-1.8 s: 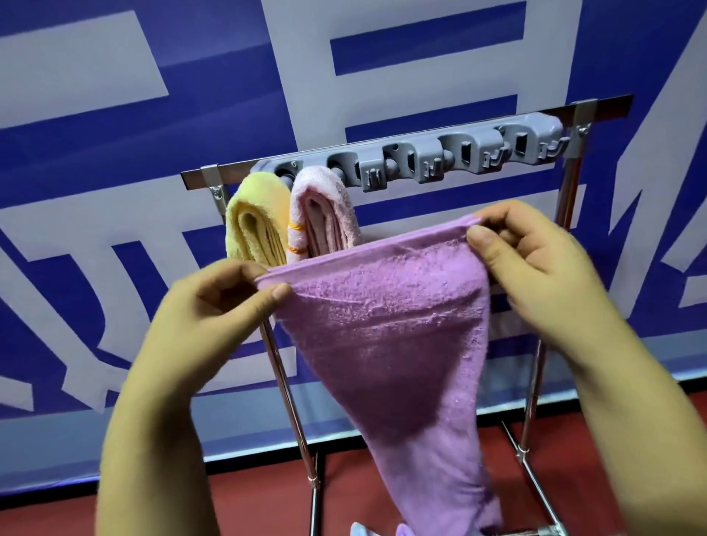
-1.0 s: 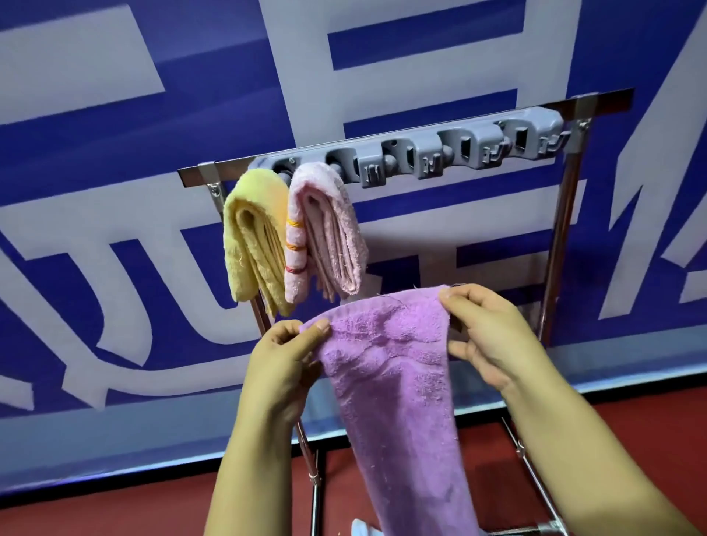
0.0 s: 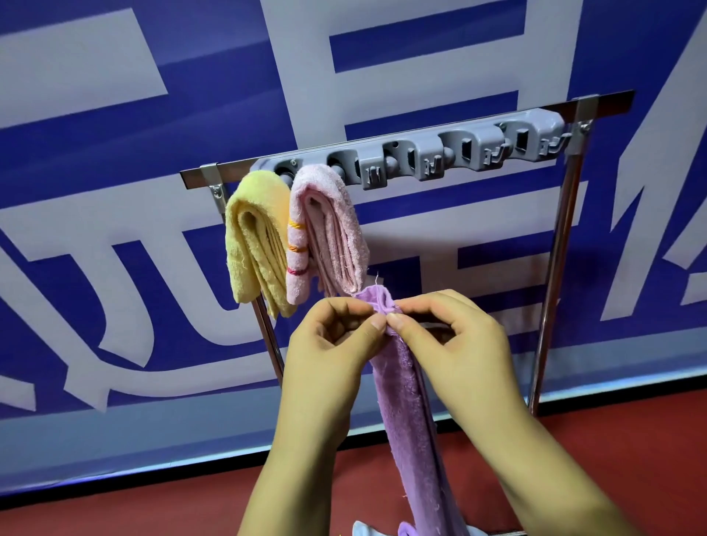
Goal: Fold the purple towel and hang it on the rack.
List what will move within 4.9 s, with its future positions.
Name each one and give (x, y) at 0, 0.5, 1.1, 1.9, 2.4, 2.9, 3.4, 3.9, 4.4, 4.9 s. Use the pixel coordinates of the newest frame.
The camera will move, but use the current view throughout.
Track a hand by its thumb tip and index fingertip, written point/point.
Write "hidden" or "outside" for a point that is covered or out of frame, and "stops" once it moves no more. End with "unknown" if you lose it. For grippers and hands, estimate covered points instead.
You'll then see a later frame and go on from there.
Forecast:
purple towel with woven stripes: (409, 425) (410, 426) (409, 414) (409, 407) (438, 401) (434, 417) (435, 394) (426, 388) (421, 386) (426, 377)
left hand: (383, 318)/(377, 313) (383, 313)/(381, 299) (373, 309)/(369, 278) (382, 269)/(361, 213) (426, 270)/(423, 248) (431, 252)/(425, 239) (415, 228)/(401, 215) (409, 211)/(398, 197) (392, 197)/(383, 187) (381, 177)/(374, 170)
right hand: (388, 316)/(385, 311) (385, 324)/(387, 309) (425, 284)/(414, 269) (409, 265)/(415, 251) (416, 261)/(424, 253) (443, 399)/(438, 374) (435, 373)/(440, 371) (434, 366)/(449, 353) (435, 379)/(429, 378) (432, 366)/(446, 366)

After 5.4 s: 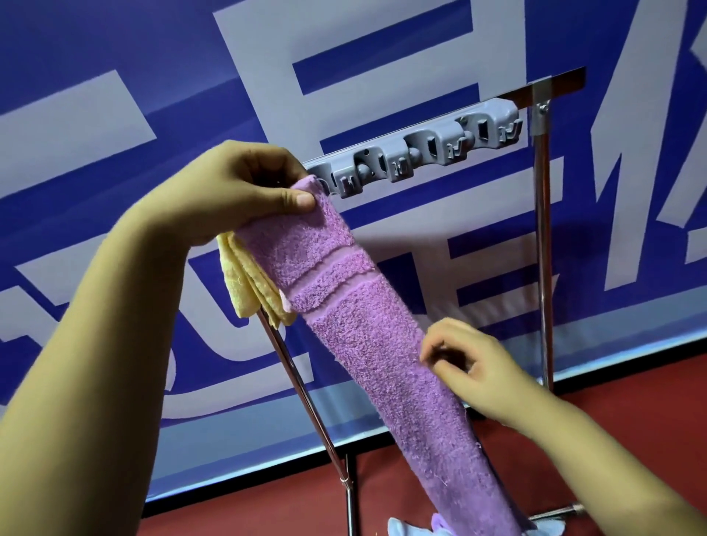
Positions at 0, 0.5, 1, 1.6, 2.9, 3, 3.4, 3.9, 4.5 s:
purple towel with woven stripes: (400, 376) (390, 379) (400, 424) (391, 390) (376, 406) (376, 407) (389, 402) (373, 387) (386, 370)
left hand: (325, 197)/(320, 191) (325, 208)/(319, 202) (364, 318)/(364, 309) (347, 346)/(352, 336) (356, 328)/(326, 281) (345, 323)/(315, 278) (354, 336)/(313, 278) (351, 304)/(307, 258) (348, 313)/(322, 266)
right hand: (431, 363)/(417, 364) (414, 395)/(399, 396) (407, 352)/(384, 344) (397, 336)/(373, 315) (386, 333)/(371, 298) (377, 326)/(362, 292) (381, 281)/(376, 249) (378, 310)/(368, 288) (385, 318)/(367, 254)

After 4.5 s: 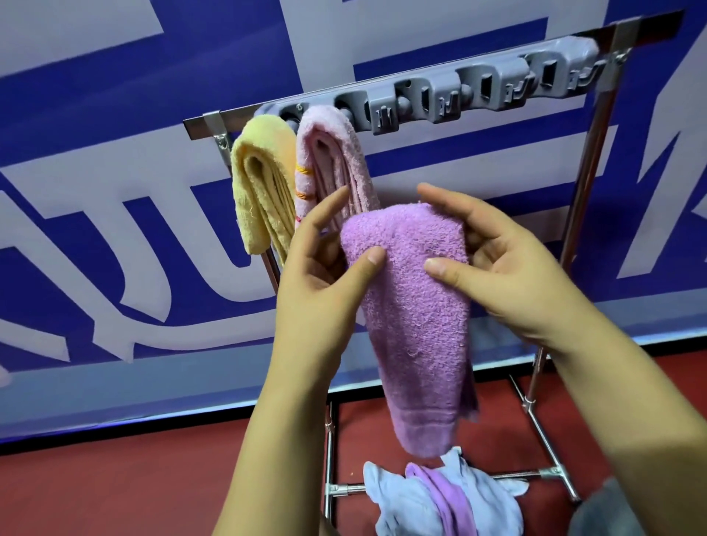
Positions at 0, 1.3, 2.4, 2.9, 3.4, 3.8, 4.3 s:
purple towel with woven stripes: (418, 326) (419, 338) (415, 324) (405, 183) (384, 136) (384, 94) (418, 88)
left hand: (380, 259)/(359, 202) (378, 239)/(342, 182) (386, 185)/(375, 164) (361, 103)/(364, 103) (366, 96)/(340, 112) (435, 84)/(348, 59) (381, 132)/(392, 54)
right hand: (423, 270)/(417, 193) (458, 202)/(454, 152) (399, 197)/(394, 184) (390, 20)/(391, 11) (331, 39)/(339, 40) outside (497, 13)/(498, 12)

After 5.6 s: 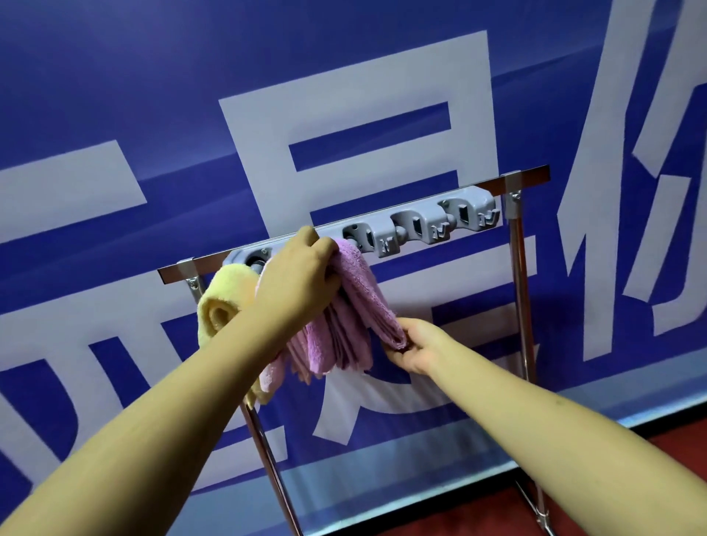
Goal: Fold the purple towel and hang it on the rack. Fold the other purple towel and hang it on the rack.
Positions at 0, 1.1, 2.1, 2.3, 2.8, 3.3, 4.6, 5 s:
plain purple towel: outside outside outside outside outside (406, 501) (418, 496) (411, 466)
left hand: (331, 265)/(330, 249) outside outside outside (413, 487)/(412, 460) (403, 381)/(384, 378) (365, 394)/(345, 369) (409, 429)/(399, 393)
right hand: (384, 327)/(382, 323) outside outside outside (394, 456)/(399, 462) (398, 305)/(401, 310) (400, 346)/(406, 347) (371, 332)/(385, 345)

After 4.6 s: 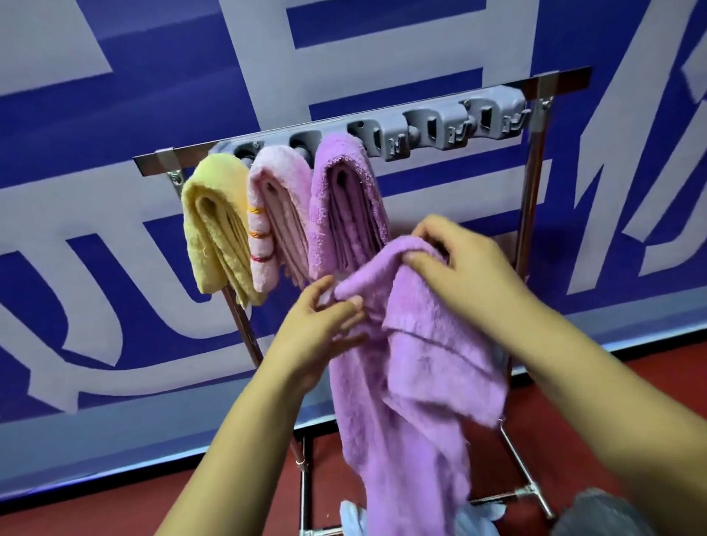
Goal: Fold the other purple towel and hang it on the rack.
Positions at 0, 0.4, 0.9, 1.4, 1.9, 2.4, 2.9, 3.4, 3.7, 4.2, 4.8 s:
plain purple towel: (411, 387) (412, 357) (386, 378) (401, 365) (408, 336) (401, 388) (311, 413) (386, 427) (392, 403) (360, 364) (403, 392)
left hand: (360, 300)/(340, 277) (407, 328)/(399, 295) (348, 268)/(343, 274) (308, 275)/(307, 282) (300, 352)/(298, 359) (280, 310)/(286, 324) (358, 318)/(354, 327) (300, 331)/(276, 329) (259, 295)/(261, 295) (215, 247)/(213, 248) (326, 311)/(329, 307)
right hand: (403, 250)/(409, 252) (372, 234)/(387, 247) (383, 318)/(412, 320) (442, 277)/(446, 270) (467, 226)/(477, 207) (470, 245)/(463, 233) (335, 366)/(329, 327) (373, 330)/(380, 335) (410, 338)/(415, 331) (488, 267)/(496, 269) (410, 303)/(396, 291)

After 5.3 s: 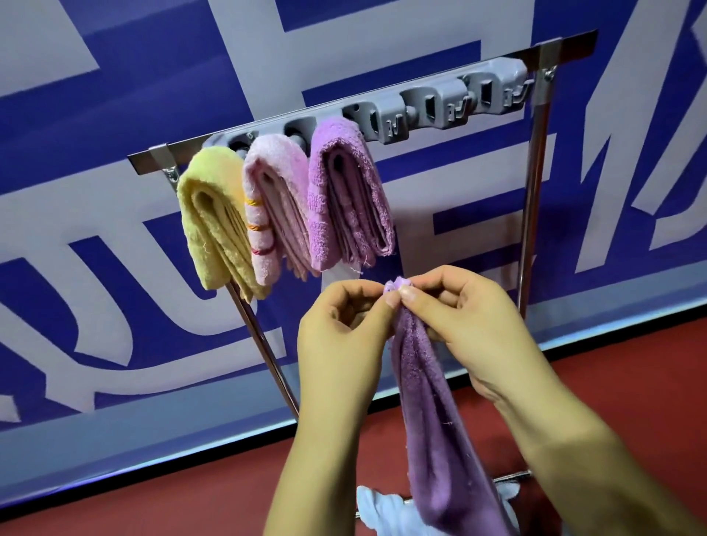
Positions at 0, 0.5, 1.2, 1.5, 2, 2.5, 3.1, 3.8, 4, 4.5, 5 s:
plain purple towel: (436, 420) (425, 393) (455, 376) (456, 377) (452, 363) (410, 342) (402, 377) (425, 414) (413, 417) (413, 416) (428, 419)
left hand: (397, 289)/(391, 294) (410, 297)/(435, 288) (429, 336)/(413, 339) (406, 331)/(411, 335) (388, 355)/(415, 359) (319, 254)/(293, 250) (305, 284)/(296, 269) (367, 311)/(353, 321) (378, 308)/(371, 315) (384, 311)/(383, 304) (380, 316)/(373, 279)
right hand: (398, 288)/(399, 291) (415, 283)/(409, 277) (443, 235)/(429, 244) (445, 242)/(432, 250) (458, 234)/(450, 243) (481, 203)/(470, 200) (487, 237)/(470, 233) (419, 288)/(426, 299) (400, 295)/(405, 302) (388, 306)/(394, 301) (393, 311)/(399, 296)

